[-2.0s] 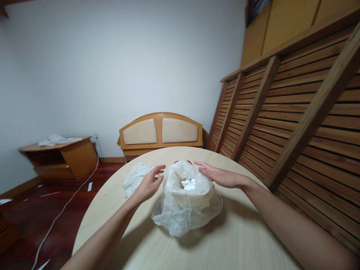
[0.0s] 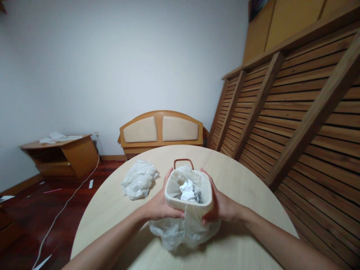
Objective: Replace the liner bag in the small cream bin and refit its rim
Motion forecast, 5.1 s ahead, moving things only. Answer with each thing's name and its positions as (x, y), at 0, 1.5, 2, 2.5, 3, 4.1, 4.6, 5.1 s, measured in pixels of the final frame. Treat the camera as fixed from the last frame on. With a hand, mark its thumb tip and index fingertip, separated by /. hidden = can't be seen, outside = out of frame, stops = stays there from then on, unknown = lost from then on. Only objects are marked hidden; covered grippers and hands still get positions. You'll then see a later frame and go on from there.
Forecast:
small cream bin: (190, 202) (187, 199) (185, 193) (184, 193) (183, 192) (183, 189) (184, 187) (188, 192)
translucent white liner bag: (186, 224) (184, 220) (182, 214) (180, 213) (180, 213) (181, 216) (179, 213) (183, 223)
brown bin rim: (183, 164) (183, 164) (183, 164) (183, 164) (183, 164) (183, 164) (183, 164) (195, 159)
left hand: (185, 219)/(170, 165) (179, 208)/(169, 164) (180, 198)/(167, 164) (182, 196)/(168, 166) (184, 195)/(162, 166) (177, 220)/(157, 173) (183, 200)/(160, 164) (186, 208)/(167, 170)
right hand: (203, 227)/(202, 169) (197, 214)/(200, 164) (200, 199)/(203, 161) (193, 191)/(193, 165) (196, 189)/(199, 169) (206, 197)/(193, 184) unknown

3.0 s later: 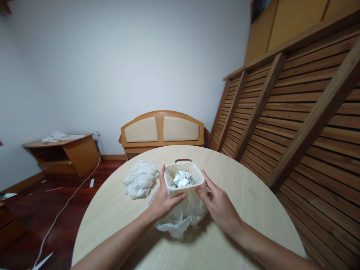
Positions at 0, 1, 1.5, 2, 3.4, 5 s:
small cream bin: (184, 191) (184, 188) (185, 186) (189, 191) (191, 194) (193, 197)
translucent white liner bag: (181, 211) (181, 214) (179, 209) (182, 221) (186, 227) (185, 232)
brown bin rim: (183, 160) (183, 160) (183, 160) (197, 158) (184, 176) (190, 180)
left hand: (185, 194)/(163, 164) (178, 218)/(158, 171) (184, 198)/(161, 163) (187, 206)/(168, 169) (188, 206)/(173, 174) (189, 212)/(175, 172)
right hand: (197, 188)/(200, 168) (206, 196)/(194, 183) unknown

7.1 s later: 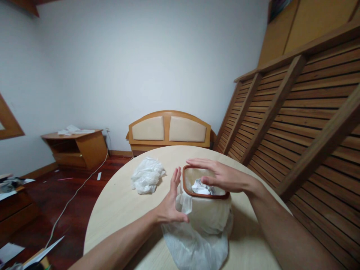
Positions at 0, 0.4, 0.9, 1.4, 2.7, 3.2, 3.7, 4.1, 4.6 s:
small cream bin: (205, 200) (208, 201) (210, 202) (209, 204) (167, 150) (155, 152) (150, 153) stops
translucent white liner bag: (199, 232) (201, 233) (203, 234) (202, 239) (174, 160) (161, 161) (156, 161) stops
brown bin rim: (205, 182) (208, 182) (210, 185) (209, 187) (165, 142) (153, 143) (147, 143) stops
crumpled white plastic bag: (147, 175) (147, 175) (147, 175) (147, 175) (154, 172) (128, 176) stops
left hand: (186, 221)/(177, 166) (201, 197)/(195, 161) (204, 202)/(200, 168) (202, 203)/(203, 179) (171, 147)/(165, 148) (158, 151)/(150, 144) (156, 181)/(160, 174) (162, 179)/(162, 176) (187, 181)/(187, 175)
right hand: (198, 188)/(186, 165) (224, 210)/(202, 170) (220, 206)/(205, 172) (218, 206)/(205, 172) unknown

